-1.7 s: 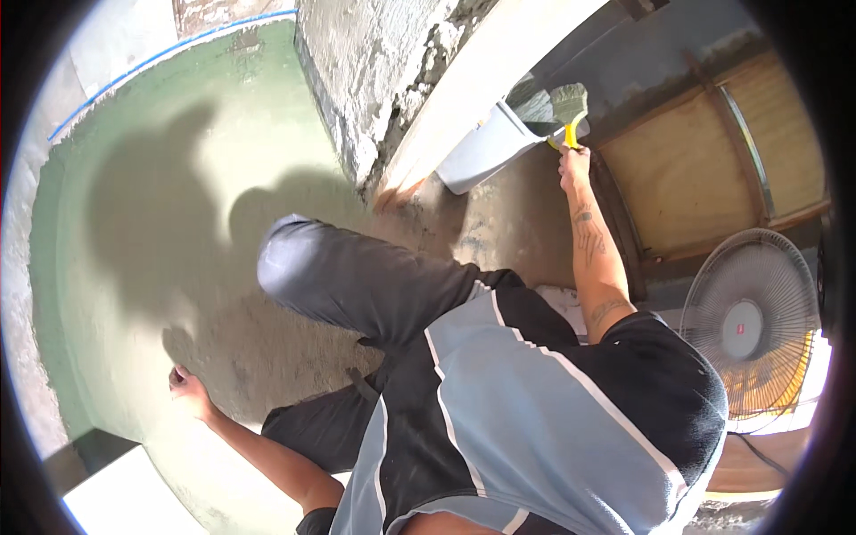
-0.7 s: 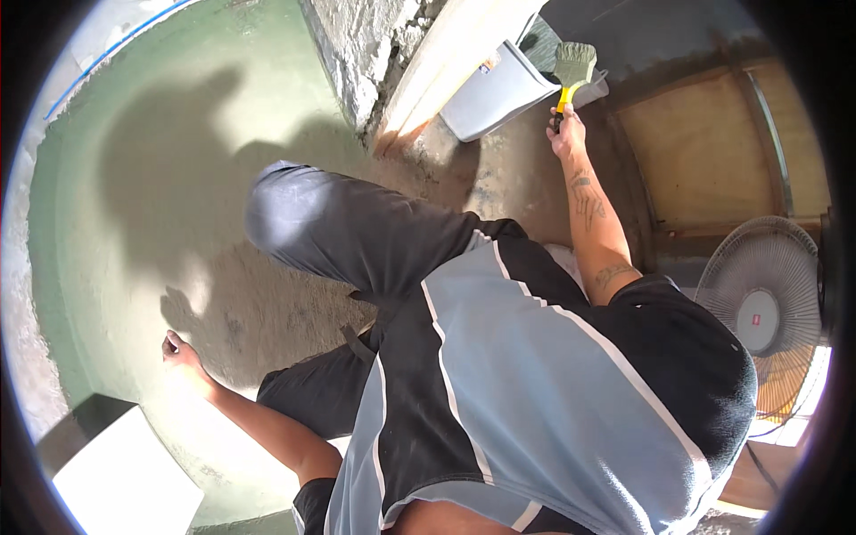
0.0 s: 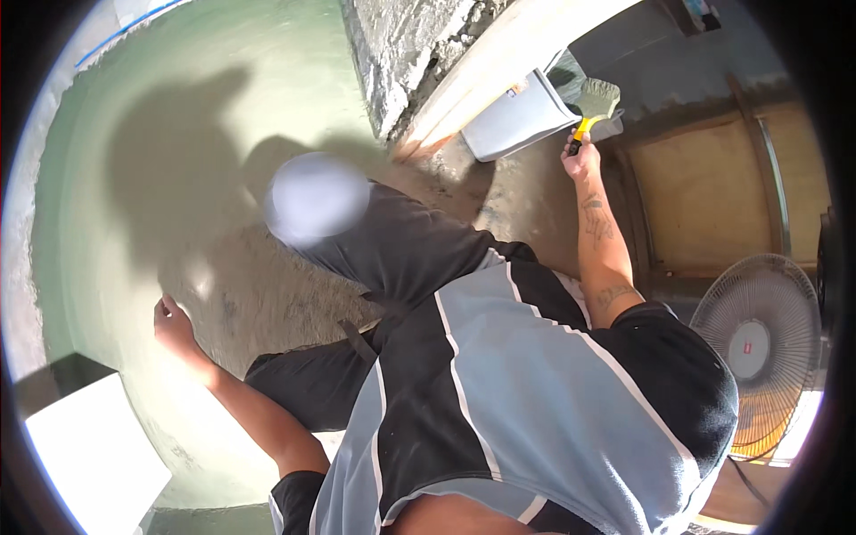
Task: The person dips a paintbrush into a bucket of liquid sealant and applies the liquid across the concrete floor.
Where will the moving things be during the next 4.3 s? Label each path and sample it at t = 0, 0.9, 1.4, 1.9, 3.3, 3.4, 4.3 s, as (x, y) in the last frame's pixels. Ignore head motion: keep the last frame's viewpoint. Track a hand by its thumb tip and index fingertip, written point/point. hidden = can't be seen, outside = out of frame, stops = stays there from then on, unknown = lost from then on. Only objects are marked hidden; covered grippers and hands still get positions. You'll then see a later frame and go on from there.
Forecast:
yellow-handled paintbrush: (587, 120) (593, 110) (545, 165) (248, 242) (247, 413) (249, 426) (238, 275)
left hand: (165, 296)/(164, 301) (165, 303)/(165, 308) (153, 317)/(155, 321) (150, 332)/(149, 336) (225, 520)/(230, 518) (237, 521)/(240, 516) (201, 487)/(211, 486)
right hand: (584, 132)/(572, 129) (594, 122)/(612, 134) (548, 188)/(550, 186) (260, 229)/(251, 219) (278, 452)/(275, 438) (243, 425)/(243, 412) (235, 266)/(238, 252)

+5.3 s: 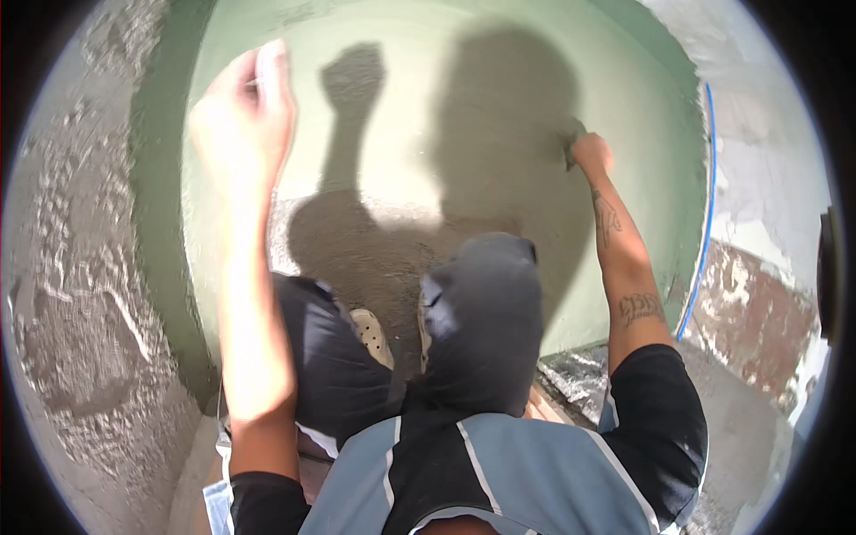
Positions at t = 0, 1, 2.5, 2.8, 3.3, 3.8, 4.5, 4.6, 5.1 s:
yellow-handled paintbrush: (575, 144) (401, 165) (521, 102) (495, 68) (225, 238) (313, 99) (450, 202) (491, 227) (642, 336)
left hand: (278, 46)/(269, 53) (209, 56)/(212, 58) (206, 69)/(209, 77) (232, 60)/(235, 67) (282, 32)/(283, 56) (360, 43)/(347, 49) (490, 126)/(463, 106) (498, 157)/(477, 151) outside
right hand: (578, 145)/(582, 148) (419, 164)/(425, 159) (529, 107)/(534, 104) (500, 67)/(505, 72) (235, 235)/(246, 220) (324, 99)/(345, 88) (484, 241)/(493, 244) (496, 268)/(504, 267) (628, 330)/(646, 361)

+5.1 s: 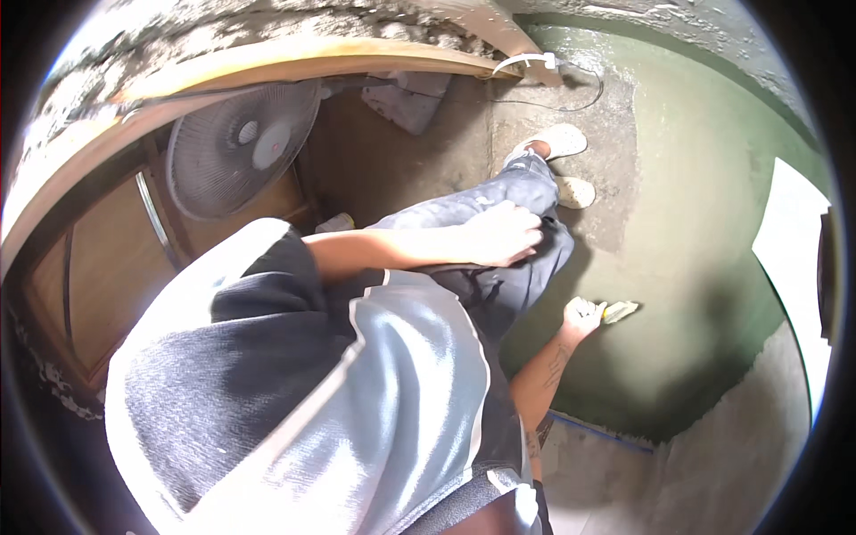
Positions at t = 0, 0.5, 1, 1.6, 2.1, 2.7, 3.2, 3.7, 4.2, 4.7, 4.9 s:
yellow-handled paintbrush: (606, 313) (602, 337) (565, 358) (565, 363) (539, 375) (536, 378) (528, 371) (529, 361) (506, 366) (518, 385) (495, 396)
electric pedestal fan: (249, 144) (249, 144) (249, 144) (286, 126) (288, 91) (284, 86) (271, 81) (273, 73) (294, 64) (286, 61) (281, 54)
left hand: (531, 256)/(533, 242) (323, 252)/(334, 232) (186, 156)/(201, 148) (265, 71)/(285, 82) (272, 50)/(285, 55) (282, 32)/(294, 32) (275, 30)/(288, 30) (269, 24)/(285, 25) (284, 14)/(302, 15) (271, 17)/(286, 9) (214, 13)/(225, 6)
right hand: (606, 304)/(593, 319) (599, 319)/(582, 335) (567, 336)/(540, 351) (564, 342)/(543, 352) (524, 350)/(518, 355) (517, 354)/(512, 355) (505, 348)/(495, 354) (501, 338)/(494, 344) (479, 336)/(477, 345) (497, 356)/(494, 359) (469, 372)/(474, 376)

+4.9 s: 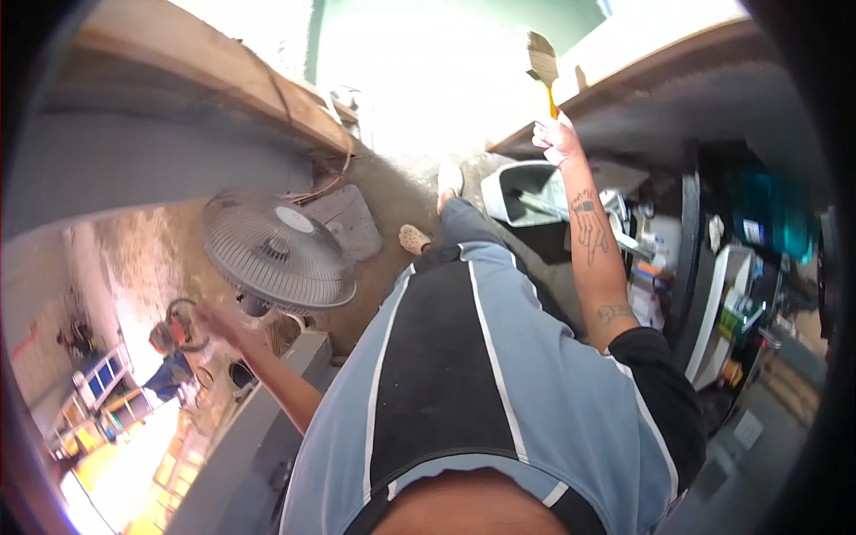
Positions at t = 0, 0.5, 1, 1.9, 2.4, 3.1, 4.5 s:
yellow-handled paintbrush: (548, 86) (574, 197) (562, 225) (559, 228) (572, 233) (564, 238) hidden
thin black cable: (362, 93) (362, 93) (362, 93) (362, 93) (366, 102) (363, 99) (340, 87)
left hand: (205, 296)/(206, 296) (460, 223)/(452, 216) (463, 227)/(461, 233) (411, 154)/(404, 161) (372, 133)/(369, 132) (368, 138)/(366, 138) (318, 102)/(315, 103)
right hand: (537, 112)/(542, 109) (565, 220)/(566, 215) (555, 237)/(564, 242) (555, 236)/(562, 242) (578, 239)/(585, 243) (580, 252)/(584, 254) (562, 226)/(571, 231)

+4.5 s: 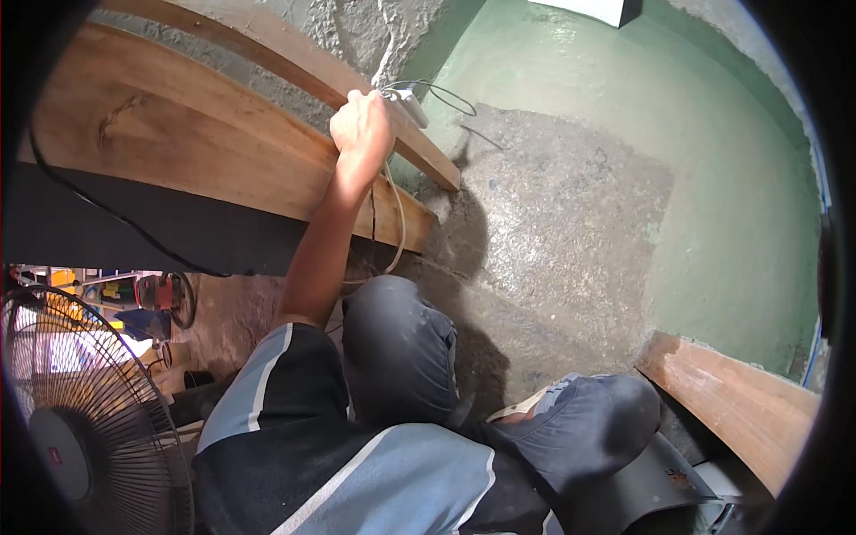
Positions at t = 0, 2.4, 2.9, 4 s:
yellow-handled paintbrush: hidden outside outside (705, 221)
thin black cable: (448, 98) hidden (404, 63) (404, 63)
left hand: (377, 103)/(373, 105) outside (634, 6)/outside (517, 241)/(526, 197)
right hand: outside outside outside (712, 230)/(714, 228)

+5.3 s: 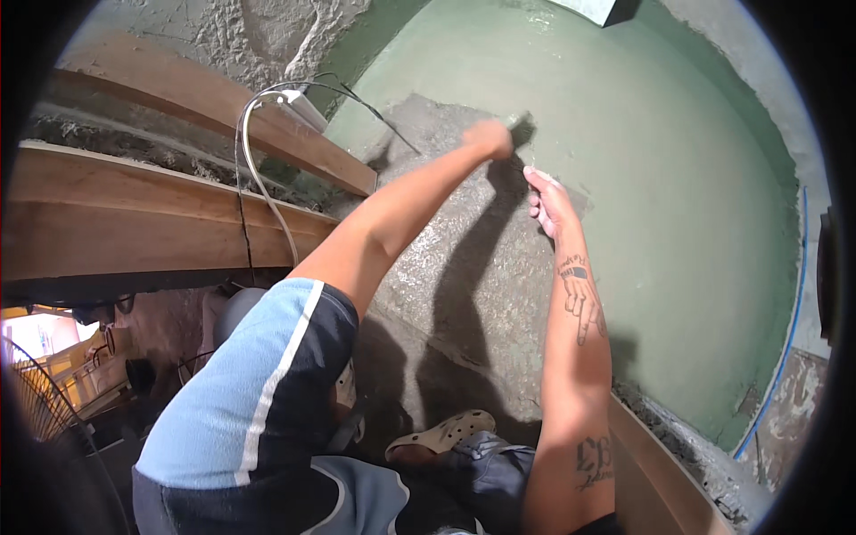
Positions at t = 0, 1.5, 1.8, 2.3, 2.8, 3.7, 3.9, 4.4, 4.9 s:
yellow-handled paintbrush: (512, 127) (519, 131) (595, 182) (584, 299) (550, 350) (560, 376) (538, 364) (512, 192) (664, 197)
left hand: (493, 141)/(489, 140) (510, 142)/(509, 143) (579, 189)/(577, 186) (577, 284)/(572, 281) (533, 348)/(527, 342) (480, 341)/(474, 333) (509, 347)/(502, 339) (513, 186)/(490, 199) (635, 240)/(643, 234)
right hand: (526, 171)/(523, 172) (602, 154)/(598, 164) (677, 142)/(666, 147) (795, 183)/(781, 184) (781, 308)/(765, 290) (661, 436)/(643, 420) (663, 420)/(640, 404) (736, 239)/(708, 264) (653, 233)/(634, 221)

